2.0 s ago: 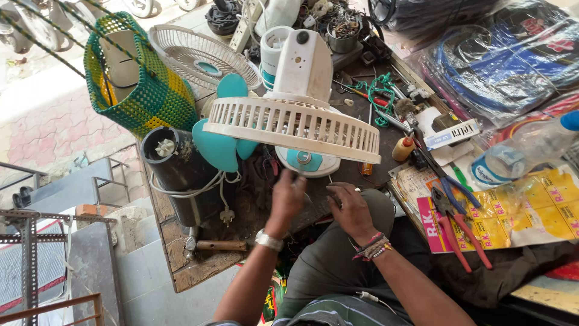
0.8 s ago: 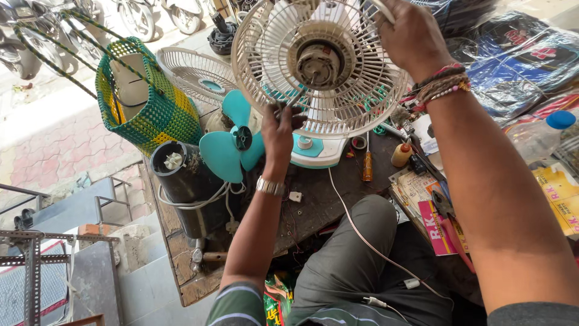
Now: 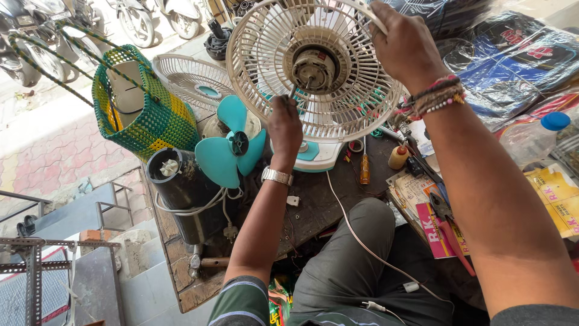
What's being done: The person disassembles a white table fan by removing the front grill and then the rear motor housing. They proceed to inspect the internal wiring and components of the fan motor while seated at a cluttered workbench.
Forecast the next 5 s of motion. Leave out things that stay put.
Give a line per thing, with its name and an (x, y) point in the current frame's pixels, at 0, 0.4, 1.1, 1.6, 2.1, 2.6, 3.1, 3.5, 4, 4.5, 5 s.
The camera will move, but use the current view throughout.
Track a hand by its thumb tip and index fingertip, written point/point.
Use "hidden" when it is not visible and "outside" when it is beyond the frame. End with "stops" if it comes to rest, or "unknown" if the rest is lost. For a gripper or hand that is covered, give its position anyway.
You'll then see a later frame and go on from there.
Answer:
white table fan: (314, 72) (300, 109) (297, 126) (297, 126) (292, 125) (291, 125) (292, 127) (292, 131) (296, 123) stops
metal T-handle socket wrench: (292, 93) (290, 158) (291, 166) (285, 167) (272, 158) (279, 159) (275, 157) (275, 155) (276, 153) (282, 158) (281, 159)
left hand: (291, 100)/(288, 102) (277, 149)/(285, 149) (283, 156)/(284, 149) (284, 166)/(275, 149) (267, 151)/(276, 156) (271, 148)/(276, 161) (270, 159)/(253, 143) (275, 159)/(270, 153) (272, 153)/(276, 154) (276, 158)/(277, 147) (279, 154)/(273, 146)
right hand: (371, 26)/(376, 5) (359, 122)/(353, 84) (304, 177)/(305, 171) (299, 179)/(301, 171) (312, 198)/(314, 185) (288, 160)/(289, 161) (290, 160)/(289, 157) (301, 190)/(304, 178) (358, 158)/(357, 116) stops

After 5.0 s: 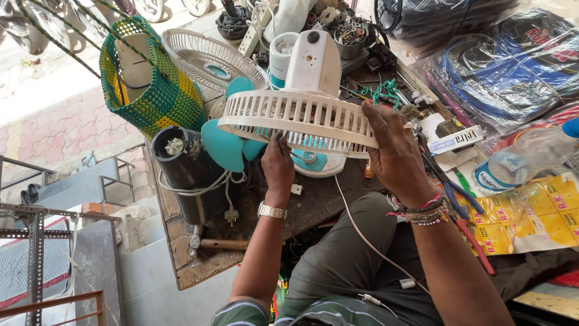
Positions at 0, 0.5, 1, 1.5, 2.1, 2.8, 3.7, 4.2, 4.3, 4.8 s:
metal T-handle socket wrench: (286, 145) (287, 146) (278, 146) (279, 141) (279, 141) (281, 144) (283, 141) (280, 140) (275, 141) (280, 141)
left hand: (284, 139)/(279, 131) (292, 149)/(277, 129) (278, 143)/(281, 147) (272, 143)/(255, 136) (281, 145)/(269, 124) (281, 147)/(282, 144) (288, 151)/(284, 130) (283, 141)/(279, 145) (276, 140)/(281, 139) (273, 143)/(250, 136)

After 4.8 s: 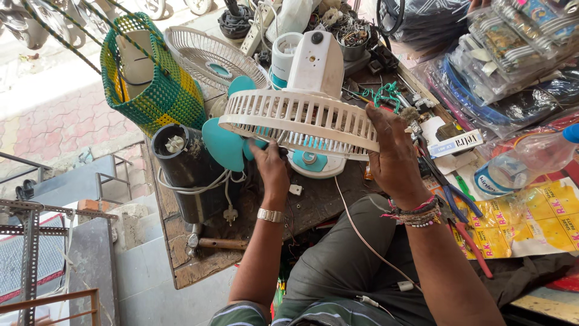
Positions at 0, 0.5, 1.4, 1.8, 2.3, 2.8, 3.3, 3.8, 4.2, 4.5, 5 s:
metal T-handle socket wrench: (280, 140) (285, 140) (289, 152) (335, 167) (347, 174) (347, 174) (357, 181) (349, 176) stops
left hand: (273, 142)/(250, 135) (289, 144)/(271, 127) (278, 141)/(277, 146) (331, 179)/(328, 177) (337, 183)/(337, 182) (340, 183)/(341, 182) (352, 194)/(355, 193) (342, 179)/(338, 170) (286, 117)/(288, 121) stops

